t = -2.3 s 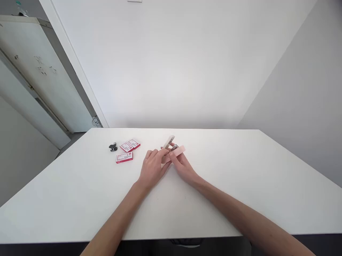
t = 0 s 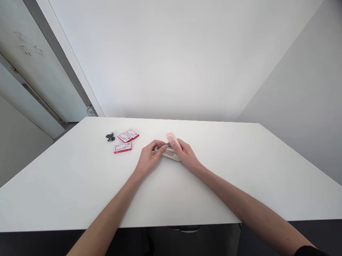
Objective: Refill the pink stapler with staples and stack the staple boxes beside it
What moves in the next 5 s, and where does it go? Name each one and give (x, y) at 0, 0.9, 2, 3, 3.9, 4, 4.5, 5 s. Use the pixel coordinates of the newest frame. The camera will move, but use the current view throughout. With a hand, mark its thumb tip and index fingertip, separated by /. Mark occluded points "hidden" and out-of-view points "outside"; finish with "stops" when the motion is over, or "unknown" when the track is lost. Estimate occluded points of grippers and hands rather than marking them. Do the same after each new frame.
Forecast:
red and white staple box: (123, 148) (123, 148) (125, 146) (147, 159) (150, 160) (152, 159) (151, 155) (153, 154)
strip of metal staples: hidden hidden hidden hidden (139, 162) (141, 160) (157, 173) (157, 173)
left hand: (167, 145)/(167, 147) (171, 149)/(171, 147) (132, 145)/(130, 141) (142, 164)/(137, 151) (146, 167)/(141, 153) (145, 165)/(141, 153) (144, 162)/(143, 155) (142, 160)/(143, 166)
right hand: (171, 141)/(170, 149) (181, 135)/(173, 132) (190, 134)/(190, 132) (162, 167)/(155, 160) (160, 161)/(155, 160) (161, 159)/(156, 158) (165, 158)/(159, 158) (165, 154)/(166, 146)

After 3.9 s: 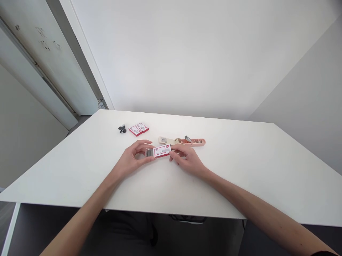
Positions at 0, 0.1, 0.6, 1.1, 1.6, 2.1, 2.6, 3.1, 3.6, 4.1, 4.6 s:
pink stapler: (182, 142) (182, 142) (182, 142) (182, 142) (182, 142) (182, 142) (182, 142) (182, 142) (177, 142) (176, 139) (176, 138)
red and white staple box: (161, 151) (162, 150) (162, 147) (164, 145) (158, 157) (132, 142) (127, 136) stops
strip of metal staples: (150, 152) (151, 151) (166, 164) (166, 164) (166, 164) (166, 164) (166, 162) (166, 158) (183, 136) (194, 128) (192, 128)
left hand: (156, 158)/(151, 144) (155, 156)/(151, 145) (154, 153)/(153, 147) (153, 150)/(152, 156) (156, 157)/(156, 157) (132, 142)/(127, 136) (134, 147)/(132, 142) (141, 145)/(142, 143) (167, 143)/(168, 140) (162, 142)/(163, 140) (163, 142)/(162, 140)
right hand: (170, 152)/(164, 151) (171, 151)/(166, 150) (174, 150)/(169, 150) (175, 146)/(175, 139) (168, 159)/(164, 150) (168, 158)/(166, 153) (166, 164)/(163, 158) (165, 160)/(166, 158) (185, 135)/(182, 136) (195, 126)/(191, 127) (193, 126)/(190, 128)

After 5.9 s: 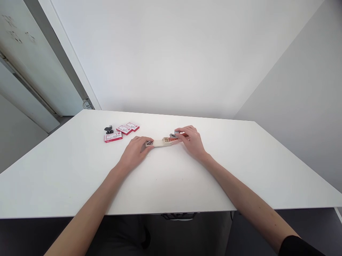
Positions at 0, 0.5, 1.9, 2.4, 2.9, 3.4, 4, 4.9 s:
red and white staple box: (125, 129) (125, 129) (125, 129) (125, 129) (125, 129) (125, 129) (125, 129) (134, 133)
red and white staple box: (133, 127) (133, 127) (133, 127) (133, 127) (133, 127) (133, 127) (133, 127) (143, 134)
left hand: (154, 145)/(153, 143) (153, 145)/(153, 143) (153, 146)/(152, 141) (154, 148)/(153, 140) (160, 155)/(158, 142) (161, 156)/(157, 140) (150, 144)/(147, 135) (139, 139)/(142, 134)
right hand: (178, 133)/(175, 134) (177, 134)/(173, 136) (189, 126)/(185, 128) (184, 126)/(181, 121) (169, 142)/(167, 137) (166, 149)/(161, 136) (169, 145)/(165, 130) (168, 143)/(169, 127)

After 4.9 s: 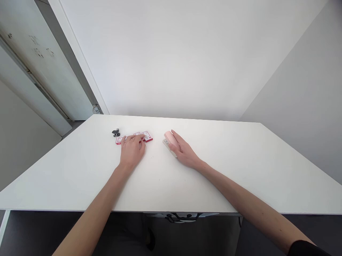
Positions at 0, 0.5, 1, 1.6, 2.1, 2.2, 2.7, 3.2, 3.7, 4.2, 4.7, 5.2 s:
red and white staple box: (122, 140) (127, 139) hidden hidden hidden hidden hidden hidden (144, 152) (143, 150) (155, 151) (152, 153)
red and white staple box: (138, 135) (143, 142) (149, 145) (149, 146) (151, 143) (151, 143) (151, 149) (150, 152) (150, 152) (150, 150) (161, 148) (161, 151)
red and white staple box: (147, 137) (152, 140) (158, 141) (159, 141) (159, 139) (159, 141) (161, 149) (161, 152) (162, 158) stops
left hand: (143, 141)/(146, 136) (149, 143)/(149, 137) (153, 145)/(149, 136) (156, 146)/(152, 138) (162, 149)/(158, 134) (162, 149)/(158, 134) (164, 158)/(161, 141) (163, 164)/(160, 144) (158, 163)/(153, 148) (158, 160)/(151, 147) (169, 161)/(164, 144) (160, 167)/(156, 149)
right hand: (170, 144)/(171, 129) (167, 149)/(170, 130) (165, 153)/(166, 132) (170, 150)/(170, 131) (170, 154)/(170, 130) (170, 155)/(170, 130) (166, 162)/(167, 132) (166, 160)/(171, 129) (179, 137)/(177, 129) (178, 137)/(175, 132) stops

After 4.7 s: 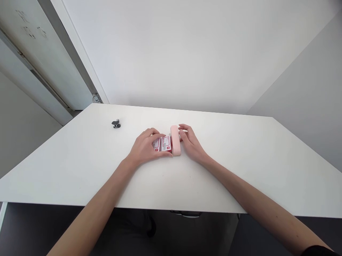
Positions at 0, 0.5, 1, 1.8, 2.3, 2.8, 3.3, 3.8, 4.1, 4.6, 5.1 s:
red and white staple box: (157, 144) (153, 147) (161, 143) (165, 143) stops
red and white staple box: (166, 143) (165, 151) stops
left hand: (172, 156)/(167, 137) (162, 162)/(158, 142) (170, 155)/(164, 136) (165, 139)/(161, 133) (167, 148)/(162, 130) (167, 155)/(163, 132) (168, 154)/(163, 132) (168, 155)/(164, 133) (169, 152)/(164, 135) stops
right hand: (181, 130)/(178, 126) (181, 130)/(177, 129) (176, 134)/(174, 132) stops

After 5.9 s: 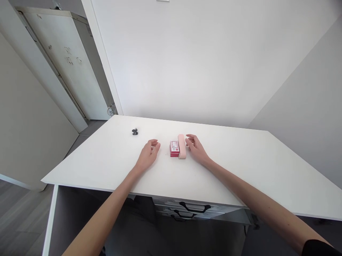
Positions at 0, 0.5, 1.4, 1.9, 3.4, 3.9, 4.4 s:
pink stapler: (182, 146) (182, 146) (182, 146) (182, 146) (183, 143) (202, 143) hidden
small black clip: (135, 132) (135, 132) (144, 134) (173, 138) hidden hidden hidden
left hand: (159, 144)/(158, 142) (153, 150)/(152, 147) (144, 140)/(148, 132) (163, 144)/(172, 130) (135, 153)/(138, 145) stops
right hand: (187, 139)/(186, 136) (164, 143)/(162, 137) (200, 140)/(198, 138) (199, 140)/(198, 138) (167, 157)/(166, 155) (192, 157)/(189, 154) unknown

